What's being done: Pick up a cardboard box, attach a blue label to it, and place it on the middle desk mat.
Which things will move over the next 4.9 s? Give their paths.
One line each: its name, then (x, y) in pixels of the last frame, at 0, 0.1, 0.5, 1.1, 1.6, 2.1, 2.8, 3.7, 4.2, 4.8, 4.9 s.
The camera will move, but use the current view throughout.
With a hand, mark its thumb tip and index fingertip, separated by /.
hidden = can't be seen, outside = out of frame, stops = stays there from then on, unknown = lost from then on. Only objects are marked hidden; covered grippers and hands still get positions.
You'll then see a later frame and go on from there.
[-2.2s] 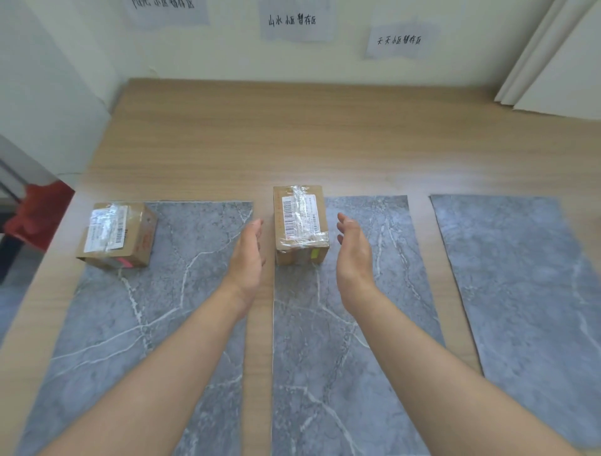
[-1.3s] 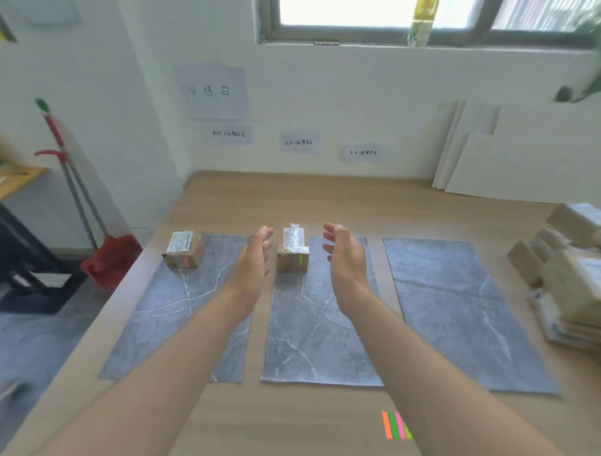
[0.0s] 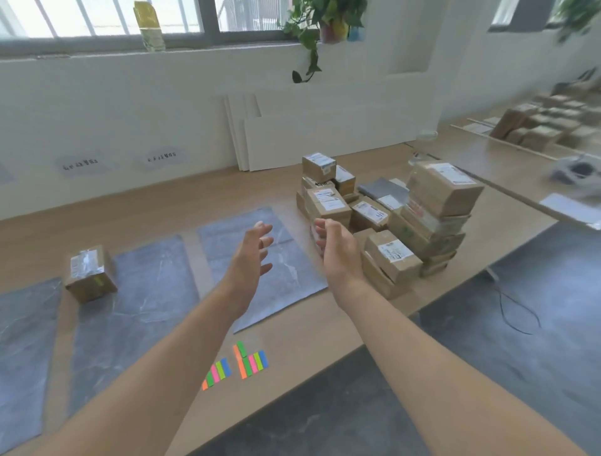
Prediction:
cardboard box with torn white and red shipping label: (328, 206) (328, 206) (328, 206) (328, 206) (328, 206) (327, 207) (324, 168) (264, 167) (196, 208) (95, 280) (69, 290)
left hand: (262, 221)/(274, 224) (286, 218)/(296, 222) (317, 197)/(322, 203) (310, 192)/(316, 198) (313, 201)/(314, 208) (314, 196)/(322, 198) (308, 153)/(317, 159) (232, 152)/(253, 157) (143, 204)/(175, 205) (13, 303)/(68, 300) outside/(37, 311)
right hand: (327, 222)/(311, 221) (347, 217)/(331, 218) (365, 199)/(350, 199) (356, 194)/(346, 192) (353, 200)/(345, 203) (350, 193)/(339, 199) (352, 151)/(337, 160) (295, 147)/(282, 159) (231, 185)/(223, 206) (142, 250)/(147, 273) (121, 259)/(126, 284)

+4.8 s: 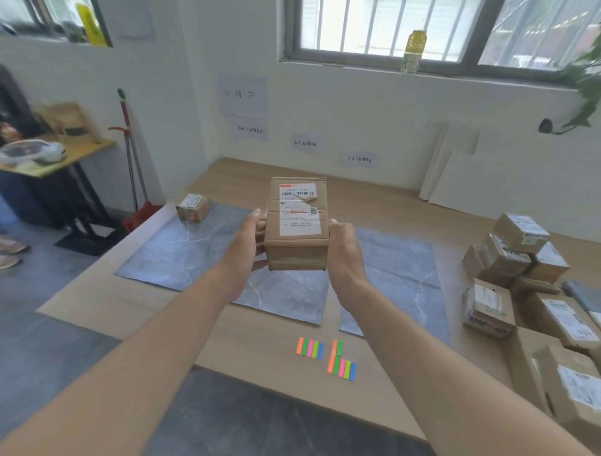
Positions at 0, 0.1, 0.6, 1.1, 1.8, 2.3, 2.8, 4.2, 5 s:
cardboard box with torn white and red shipping label: (298, 223) (284, 221) (242, 249) (249, 288) (251, 322) stops
blue sticky label strip: hidden hidden hidden (315, 348) (315, 348) (315, 348) (315, 348) (318, 351) (313, 326)
left hand: (259, 211)/(280, 226) (243, 207)/(263, 223) (201, 230)/(217, 246) (212, 275)/(226, 288) (218, 312)/(229, 322) (217, 317)/(229, 325) (267, 286)/(279, 287) (303, 362)/(312, 359) (308, 321)/(309, 327)
right hand: (334, 219)/(326, 238) (318, 218)/(310, 237) (264, 250)/(258, 265) (264, 292)/(259, 305) (266, 330)/(260, 343) (270, 337)/(263, 347) (318, 351)/(312, 340) (325, 346)/(319, 345) (318, 333)/(321, 326)

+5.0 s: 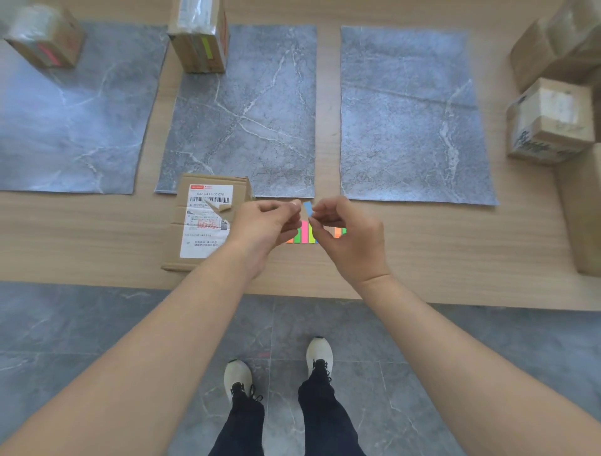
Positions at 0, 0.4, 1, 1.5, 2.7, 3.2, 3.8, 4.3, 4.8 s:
cardboard box with torn white and red shipping label: (208, 222) (208, 222) (208, 222) (208, 222) (208, 222) (197, 225) outside outside outside
blue sticky label strip: (307, 209) (253, 227) (176, 279) (207, 291) (210, 282) (200, 269) hidden hidden outside
left hand: (298, 204)/(300, 212) (247, 226)/(237, 220) (170, 276)/(137, 273) (201, 286)/(170, 302) (130, 260)/(168, 244) (72, 234)/(141, 227) unknown
right hand: (318, 219)/(320, 209) (266, 239)/(262, 238) (221, 272)/(208, 255) (233, 283)/(229, 269) (214, 265)/(240, 248) (232, 227)/(212, 237) unknown

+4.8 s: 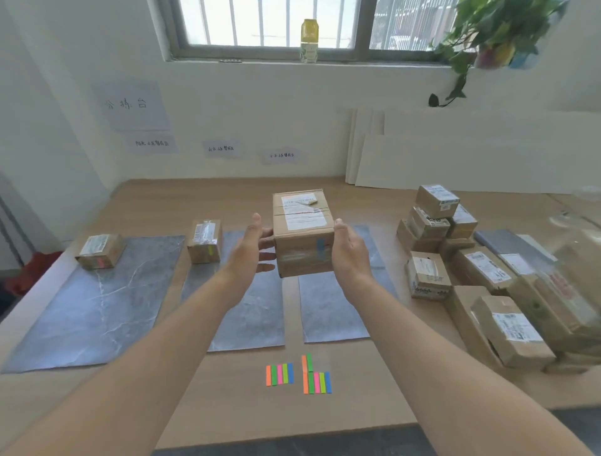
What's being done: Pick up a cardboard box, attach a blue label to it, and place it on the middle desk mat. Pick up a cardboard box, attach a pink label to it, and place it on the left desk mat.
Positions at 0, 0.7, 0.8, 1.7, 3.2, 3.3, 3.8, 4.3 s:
cardboard box with torn white and red shipping label: (304, 232) (314, 220) (315, 225) (315, 234) stops
blue sticky label strip: (321, 248) (322, 232) (323, 235) (324, 244) hidden hidden hidden hidden
left hand: (255, 215)/(284, 232) (290, 207)/(303, 216) (293, 213)/(306, 220) (298, 228)/(304, 232) (259, 142)/(271, 150) (252, 132)/(266, 140) (300, 140)/(312, 151) (459, 176)/(458, 188)
right hand: (342, 221)/(323, 228) (334, 215)/(325, 220) (334, 219)/(325, 223) (334, 232)/(328, 236) (325, 150)/(314, 153) (321, 140)/(309, 144) (371, 153)/(355, 156) (530, 193)/(504, 201)

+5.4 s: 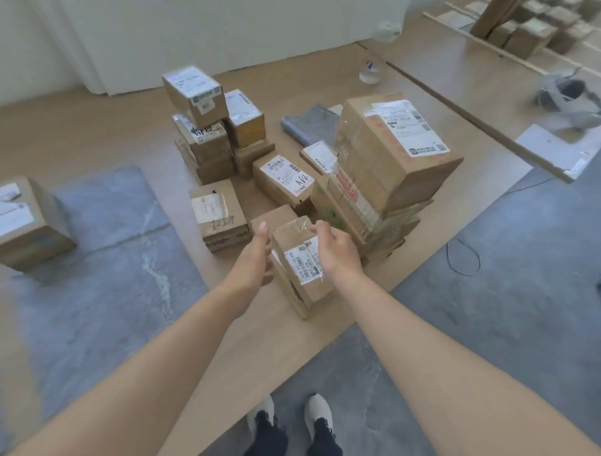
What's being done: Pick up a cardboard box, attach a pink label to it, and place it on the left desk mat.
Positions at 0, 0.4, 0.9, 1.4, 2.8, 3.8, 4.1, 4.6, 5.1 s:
clear-taped cardboard box with white barcode label: (304, 260) (305, 261) (300, 213) (252, 137) hidden outside outside outside outside
left hand: (264, 228)/(284, 238) (275, 240)/(298, 250) (245, 181)/(285, 200) (58, 25)/(201, 105) unknown
right hand: (321, 224)/(314, 241) (321, 236)/(311, 255) (330, 173)/(319, 210) (335, 5)/(289, 97) unknown

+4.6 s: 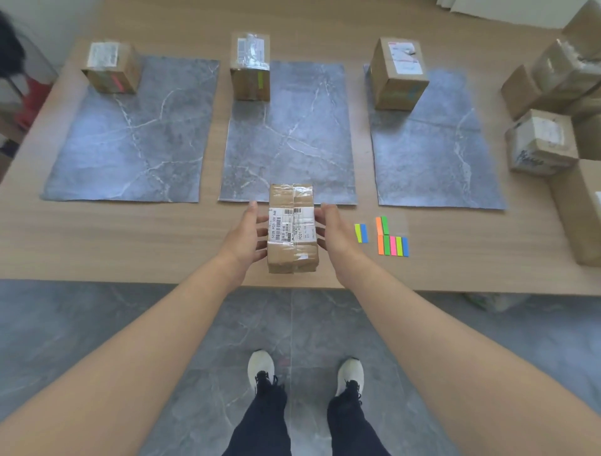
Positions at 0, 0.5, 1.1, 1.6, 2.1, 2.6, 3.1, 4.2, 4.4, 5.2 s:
pink sticky label strip: (353, 233) (353, 233) (353, 233) (353, 233) (353, 233) (359, 222) (365, 210) (322, 245) (307, 262) (305, 281)
left hand: (254, 201)/(278, 219) (262, 217)/(282, 229) (269, 208)/(275, 209) (337, 200)/(345, 205) (355, 227)/(356, 225) (349, 233)/(351, 224) (347, 239)/(349, 226) (319, 246)/(319, 252) (305, 262)/(307, 269) (301, 283)/(306, 286)
right hand: (323, 208)/(300, 220) (320, 225)/(300, 232) (341, 228)/(334, 221) (373, 236)/(363, 225) (353, 242)/(351, 232) (354, 231)/(353, 233) (372, 207)/(375, 207) (369, 248)/(354, 227) (359, 265)/(335, 243) (310, 279)/(310, 266)

